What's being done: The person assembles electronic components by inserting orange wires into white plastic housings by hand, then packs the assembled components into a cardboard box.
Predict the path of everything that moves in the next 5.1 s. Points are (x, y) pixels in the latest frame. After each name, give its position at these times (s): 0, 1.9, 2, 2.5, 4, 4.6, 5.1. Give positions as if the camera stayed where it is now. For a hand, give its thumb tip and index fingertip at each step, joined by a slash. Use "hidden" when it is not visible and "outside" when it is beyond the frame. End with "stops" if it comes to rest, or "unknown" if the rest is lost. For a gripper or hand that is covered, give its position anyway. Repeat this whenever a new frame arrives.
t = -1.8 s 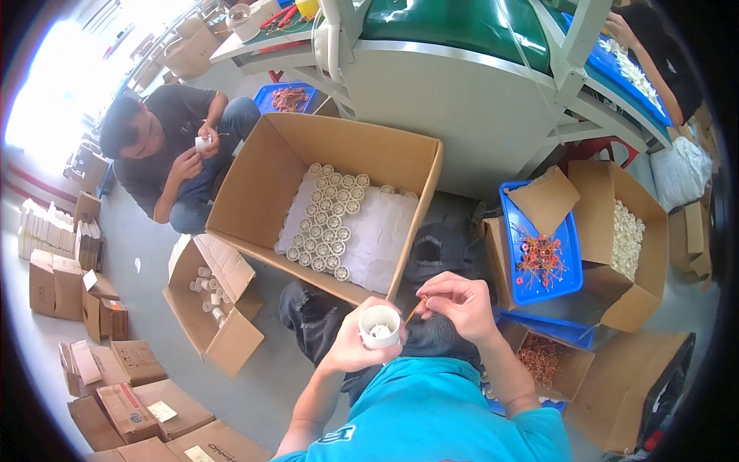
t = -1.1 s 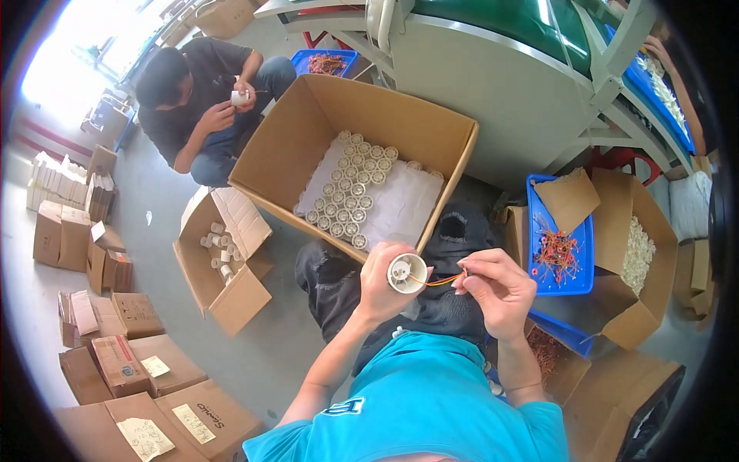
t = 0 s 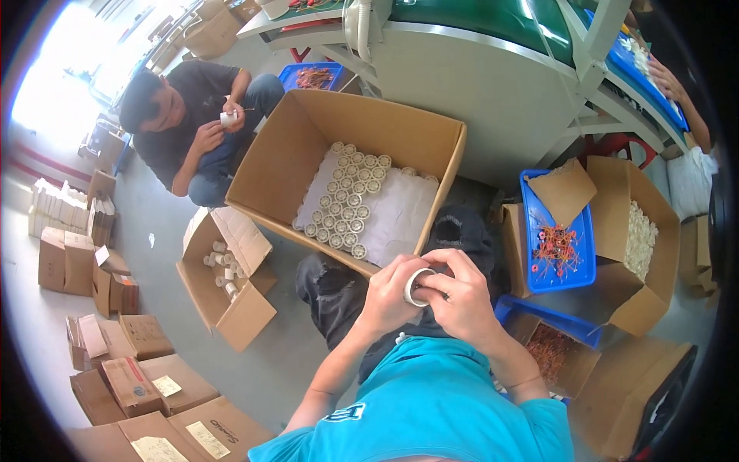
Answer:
white plastic housing: (418, 286) outside outside hidden outside outside hidden
white plastic housing: hidden hidden hidden hidden (410, 172) (390, 313) (372, 271)
orange wire component: hidden hidden hidden (574, 252) (542, 238) (415, 297) (460, 257)
left hand: (428, 286)/(428, 264) outside outside (395, 130)/(392, 114) (392, 165)/(414, 165) (404, 333)/(407, 310) (383, 287)/(383, 255)
right hand: (424, 293)/(419, 281) (561, 273)/(568, 263) (563, 269)/(570, 259) (576, 250)/(580, 249) (544, 243)/(544, 232) (426, 299)/(418, 289) (474, 263)/(474, 252)

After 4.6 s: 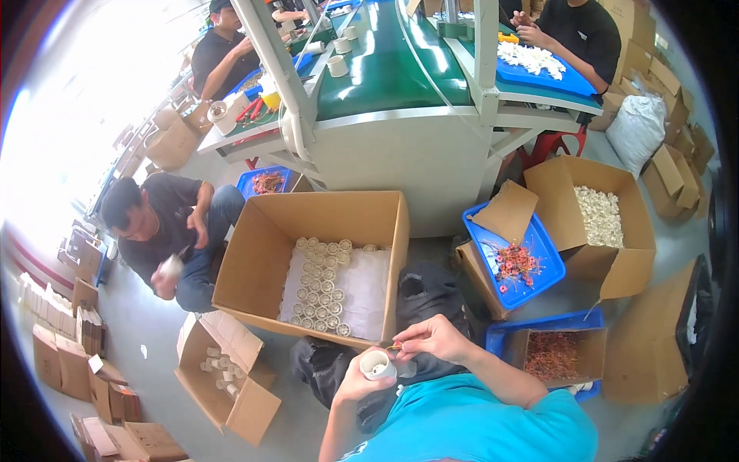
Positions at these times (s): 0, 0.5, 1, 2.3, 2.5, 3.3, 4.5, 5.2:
white plastic housing: (376, 366) (350, 335) (377, 332) (390, 336) (390, 336) (396, 332) hidden hidden
orange wire component: (394, 346) (423, 301) (396, 321) hidden hidden hidden hidden hidden
left hand: (395, 379)/(391, 359) (362, 344)/(356, 320) (397, 330)/(373, 313) (400, 335)/(386, 317) (402, 336)/(388, 316) (406, 331)/(395, 313) (331, 69)/(320, 54) (341, 304)/(340, 298)
right hand: (404, 344)/(395, 339) (436, 302)/(433, 292) (407, 321)/(403, 308) (390, 339)/(386, 331) (395, 338)/(386, 331) (400, 332)/(389, 326) (533, 264)/(534, 259) (546, 256)/(549, 249)

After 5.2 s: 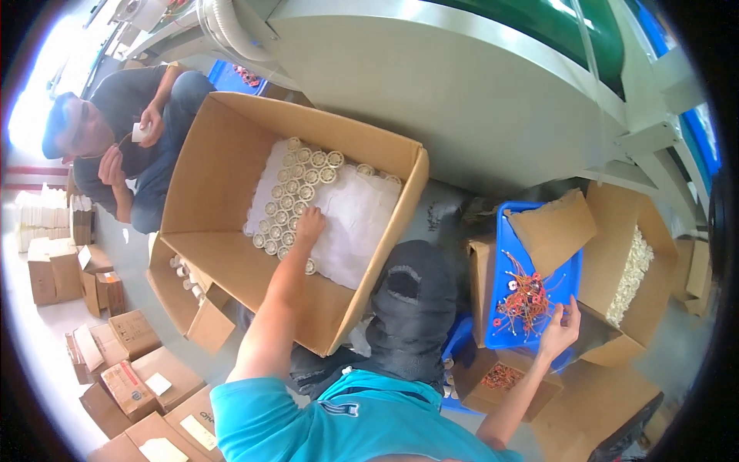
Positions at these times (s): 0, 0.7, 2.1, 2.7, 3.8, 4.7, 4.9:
white plastic housing: hidden (343, 327) (321, 370) (330, 383) (344, 385) hidden hidden
orange wire component: (560, 307) (448, 318) (346, 393) hidden hidden hidden hidden
left hand: (317, 223)/(317, 215) (355, 357)/(355, 315) (342, 368)/(316, 360) (351, 377)/(335, 365) (361, 386)/(358, 371) outside outside
right hand: (560, 305)/(569, 298) (476, 328)/(475, 317) (363, 396)/(360, 390) (337, 394)/(333, 389) (349, 389)/(343, 384) (541, 315)/(548, 306) (542, 313)/(549, 309)

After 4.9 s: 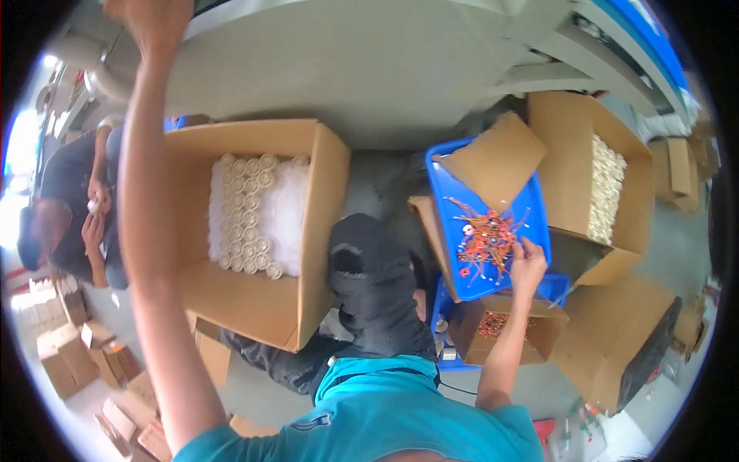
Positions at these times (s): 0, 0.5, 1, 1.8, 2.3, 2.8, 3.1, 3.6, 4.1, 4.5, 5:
white plastic housing: (274, 270) (273, 256) (289, 278) (283, 384) (351, 384) (327, 389) (342, 394) (332, 419) (277, 421) (264, 423) (269, 425)
orange wire component: hidden hidden hidden hidden hidden (495, 248) (526, 263) (375, 354) (337, 356) (318, 400) (320, 393)
left hand: outside (283, 273)/(283, 262) (294, 282)/(308, 257) (329, 358)/(316, 316) (380, 360)/(378, 317) (357, 358)/(354, 316) (376, 363)/(373, 330) (361, 381)/(363, 364) (329, 380)/(303, 358) (312, 353)/(269, 348) (306, 353)/(276, 354)
right hand: (518, 249)/(525, 243) (537, 246)/(542, 239) (528, 250)/(532, 237) (534, 247)/(541, 245) (513, 244)/(522, 237) (492, 258)/(494, 251) (526, 269)/(527, 257) (391, 358)/(383, 348) (370, 361)/(364, 354) (339, 401)/(332, 401) (341, 394)/(331, 392)

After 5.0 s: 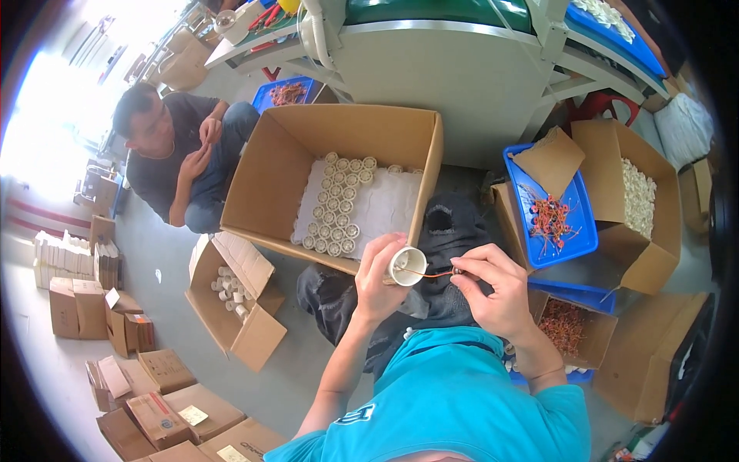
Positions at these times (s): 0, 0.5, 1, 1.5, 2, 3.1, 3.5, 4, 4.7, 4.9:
white plastic housing: (406, 266) (426, 269) (420, 274) (425, 269) (450, 246) hidden hidden hidden hidden hidden
white plastic housing: (348, 245) (348, 245) (348, 245) (348, 245) (348, 245) hidden hidden (379, 236) (383, 271) (392, 293)
orange wire component: hidden hidden hidden hidden hidden (565, 241) (572, 250) (610, 218) (424, 248) (425, 267)
left hand: (417, 266)/(405, 240) (436, 279)/(428, 246) (436, 273)/(424, 249) (434, 269)/(429, 246) (455, 250)/(455, 225) (356, 136)/(352, 128) (355, 259)/(354, 254) (372, 250)/(373, 241) (415, 279)/(395, 255) (420, 315)/(411, 284)
right hand: (458, 280)/(456, 264) (434, 279)/(430, 265) (424, 279)/(422, 269) (426, 273)/(425, 265) (449, 250)/(449, 240) (569, 243)/(571, 238) (573, 244)/(576, 243) (614, 227)/(616, 220) (438, 255)/(426, 245) (436, 267)/(426, 257)

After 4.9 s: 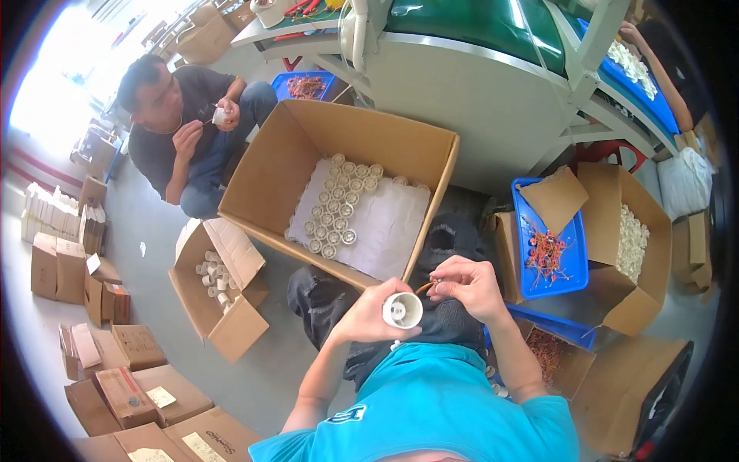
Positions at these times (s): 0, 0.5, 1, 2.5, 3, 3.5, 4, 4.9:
white plastic housing: (402, 311) (391, 286) (407, 291) (417, 294) (422, 289) (425, 126) outside outside
orange wire component: (427, 285) (460, 251) (430, 284) hidden hidden hidden hidden hidden
left hand: (416, 332)/(411, 300) (419, 296)/(402, 267) (430, 297)/(414, 271) (431, 296)/(423, 272) (437, 293)/(430, 270) (458, 140)/(440, 99) outside (335, 246)/(340, 236)
right hand: (437, 287)/(430, 276) (478, 254)/(481, 237) (440, 285)/(441, 268) (425, 297)/(420, 285) (427, 293)/(424, 282) (512, 258)/(518, 241) (549, 281)/(554, 270) (557, 260)/(559, 257)

